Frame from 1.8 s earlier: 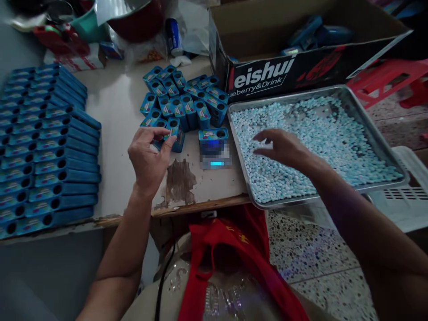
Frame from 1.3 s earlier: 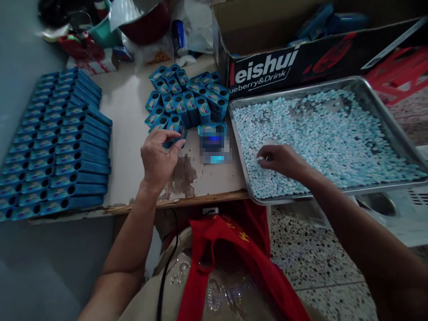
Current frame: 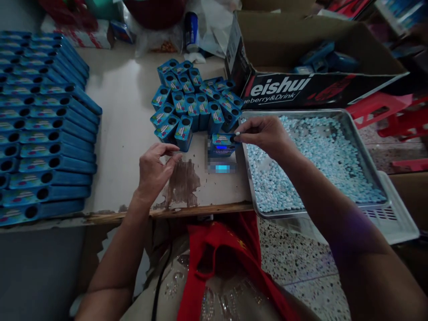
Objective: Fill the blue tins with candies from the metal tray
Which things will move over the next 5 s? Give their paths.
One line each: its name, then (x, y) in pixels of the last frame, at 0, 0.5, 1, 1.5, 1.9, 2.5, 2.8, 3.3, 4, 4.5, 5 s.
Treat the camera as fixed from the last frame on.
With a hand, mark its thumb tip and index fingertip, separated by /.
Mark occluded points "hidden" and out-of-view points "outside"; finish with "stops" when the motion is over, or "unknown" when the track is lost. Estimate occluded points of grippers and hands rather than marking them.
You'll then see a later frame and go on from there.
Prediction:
left hand: (177, 155)/(178, 152) (180, 156)/(179, 153) (186, 157)/(186, 155) (189, 157)/(189, 156) (189, 161)/(188, 159) (190, 163)/(191, 161) (197, 160)/(200, 157) (190, 160)/(193, 156) (195, 165)/(198, 162) (188, 165)/(192, 163) (188, 163)/(189, 162)
right hand: (230, 140)/(237, 136) (244, 137)/(254, 135) (245, 138)/(244, 138) (240, 134)/(235, 134) (263, 187)/(256, 172) (257, 167)/(264, 165) (244, 141)/(243, 139) (255, 132)/(248, 133) (270, 166)/(268, 164) (246, 141)/(252, 139) (235, 136)/(237, 136)

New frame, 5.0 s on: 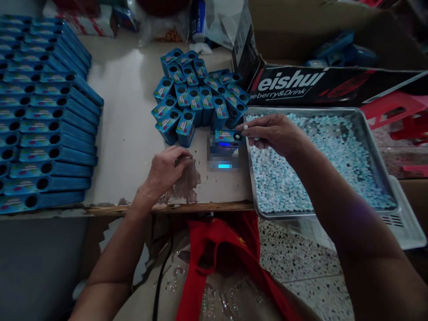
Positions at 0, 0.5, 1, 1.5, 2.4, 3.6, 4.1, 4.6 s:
blue candy tin: (226, 141) (226, 141) (226, 141) (228, 139) (231, 132) (68, 77) hidden hidden
blue candy tin: (186, 127) (186, 127) (186, 127) (186, 127) (186, 127) (215, 138) (231, 138) (231, 138)
left hand: (189, 159)/(190, 158) (195, 160)/(198, 158) (202, 149)/(204, 145) (222, 147)/(217, 128) (234, 138)/(222, 126) (91, 50)/(79, 70) unknown
right hand: (239, 133)/(241, 133) (267, 158)/(274, 159) (246, 138)/(250, 137) (253, 135)/(255, 133) (276, 130)/(272, 126) (221, 141)/(224, 143) (249, 144)/(253, 136) (268, 175)/(266, 161)

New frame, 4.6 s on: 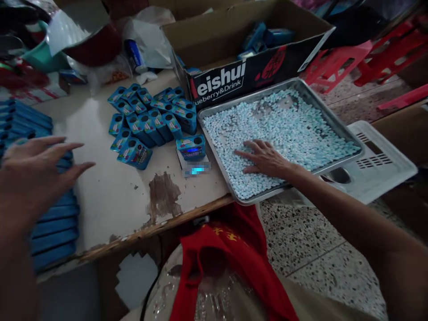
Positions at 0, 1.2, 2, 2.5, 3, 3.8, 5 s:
blue candy tin: (191, 147) (199, 144) (220, 137) (189, 149) (190, 150) (194, 148) (191, 146)
handful of pale blue candies: hidden (251, 126) (266, 121) (256, 132) hidden hidden hidden
right hand: (244, 166)/(237, 154) (247, 107)/(250, 118) (267, 98)/(270, 107) (253, 121)/(261, 120) unknown

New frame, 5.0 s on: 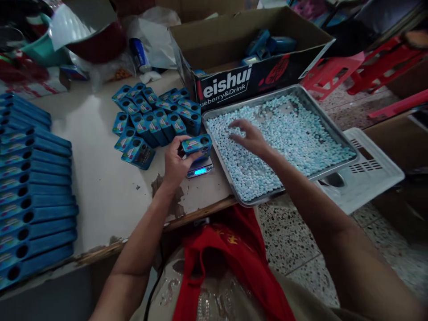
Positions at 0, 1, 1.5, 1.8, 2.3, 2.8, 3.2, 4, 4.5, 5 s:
blue candy tin: (197, 147) (199, 153) (200, 151) (207, 143) (202, 147) (200, 152) stops
handful of pale blue candies: hidden (262, 140) (236, 135) (220, 130) hidden hidden hidden hidden hidden hidden
left hand: (202, 153)/(193, 142) (190, 155)/(178, 146) (205, 159)/(195, 144) (213, 149)/(205, 140) (207, 154)/(199, 142) (190, 154)/(178, 144) (179, 157)/(167, 145) (180, 165)/(172, 148) (176, 165)/(169, 150) (177, 165)/(171, 155)
right hand: (228, 136)/(227, 127) (255, 131)/(261, 131) (232, 119)/(233, 125) (210, 114)/(210, 116) (223, 114)/(221, 115) (241, 147)/(247, 146) (224, 141)/(217, 141) (209, 143)/(205, 143) (228, 145)/(221, 143) (237, 166)/(234, 163)

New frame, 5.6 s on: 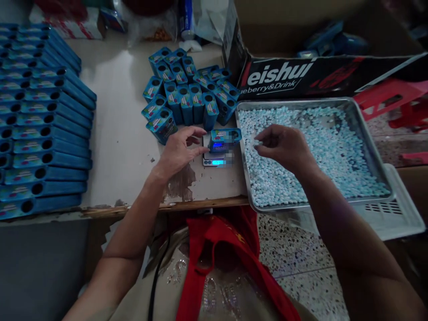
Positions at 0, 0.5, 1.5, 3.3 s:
blue candy tin: (225, 140) (223, 139) (225, 139) (72, 202)
left hand: (207, 151)/(205, 136) (198, 149)/(196, 137) (206, 148)/(205, 134) (86, 200)/(80, 192)
right hand: (251, 149)/(257, 144) (239, 136)/(231, 131) (244, 119)/(243, 121) (256, 171)/(255, 148)

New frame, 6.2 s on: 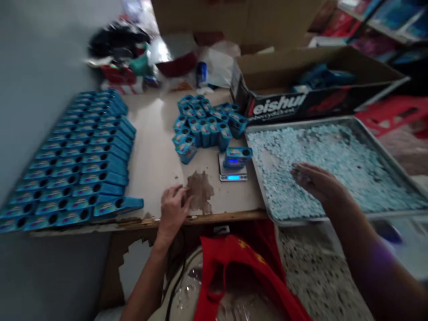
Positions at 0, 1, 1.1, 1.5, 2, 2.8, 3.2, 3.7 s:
left hand: (189, 196)/(188, 190) (213, 170)/(211, 158) (212, 170)/(210, 159) (210, 171)/(206, 157) (211, 170)/(207, 159) (213, 167)/(207, 158) (215, 167)/(209, 156) (212, 165)/(206, 158)

